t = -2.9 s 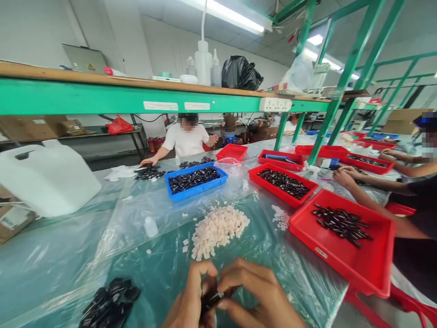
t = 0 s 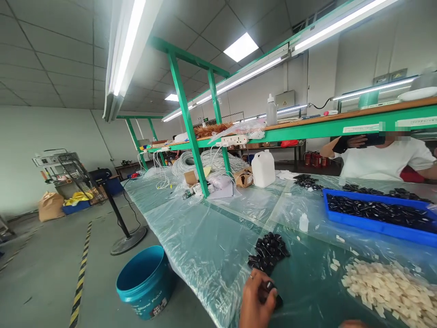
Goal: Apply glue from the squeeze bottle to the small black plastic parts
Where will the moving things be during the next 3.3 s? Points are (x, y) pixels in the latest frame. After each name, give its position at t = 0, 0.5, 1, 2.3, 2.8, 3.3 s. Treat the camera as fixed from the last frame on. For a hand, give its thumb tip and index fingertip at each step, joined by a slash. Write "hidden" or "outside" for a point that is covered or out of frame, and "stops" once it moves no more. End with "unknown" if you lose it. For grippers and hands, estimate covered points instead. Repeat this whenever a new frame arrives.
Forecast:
translucent glue squeeze bottle: hidden hidden (355, 303) outside (388, 323) (397, 313)
small black plastic part: (272, 293) (314, 268) (317, 275) (335, 297) (339, 301) (329, 290)
left hand: (277, 289)/(274, 286) (326, 272)/(323, 273) (312, 277)/(321, 269) (333, 297)/(341, 293) (339, 307)/(347, 299) (326, 281)/(346, 306)

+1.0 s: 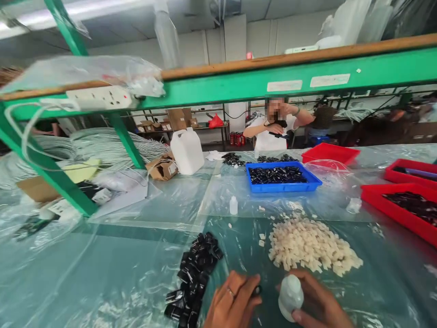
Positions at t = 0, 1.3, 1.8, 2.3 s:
translucent glue squeeze bottle: (291, 297) outside outside (337, 312)
small black plastic part: (255, 291) outside outside (274, 321)
left hand: (251, 300)/(258, 277) outside/(289, 324) outside (270, 312)/(291, 325)
right hand: (293, 305)/(284, 280) outside/(327, 325) outside outside/(319, 288)

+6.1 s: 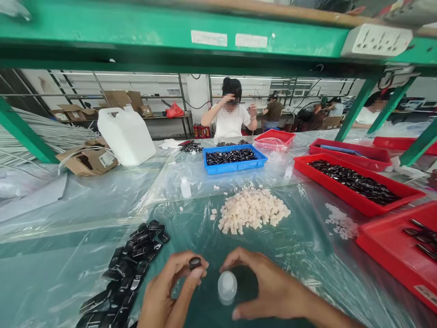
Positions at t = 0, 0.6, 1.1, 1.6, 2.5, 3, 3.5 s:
small black plastic part: hidden (201, 272) (198, 269) (214, 305) hidden hidden (182, 294)
right hand: (235, 298)/(228, 262) (248, 224)/(249, 223) (252, 224)/(247, 224) (235, 318)/(230, 325) unknown

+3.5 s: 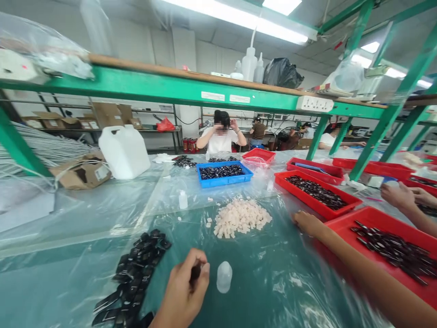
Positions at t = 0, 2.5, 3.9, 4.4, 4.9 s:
small black plastic part: (195, 272) (213, 273) (202, 261) (282, 224) hidden
left hand: (206, 258)/(205, 272) (215, 271)/(222, 273) (204, 256)/(205, 250) unknown
right hand: (288, 223)/(288, 218) (231, 267)/(220, 270) (223, 262)/(214, 257) (280, 223)/(282, 224) (259, 210)/(259, 209)

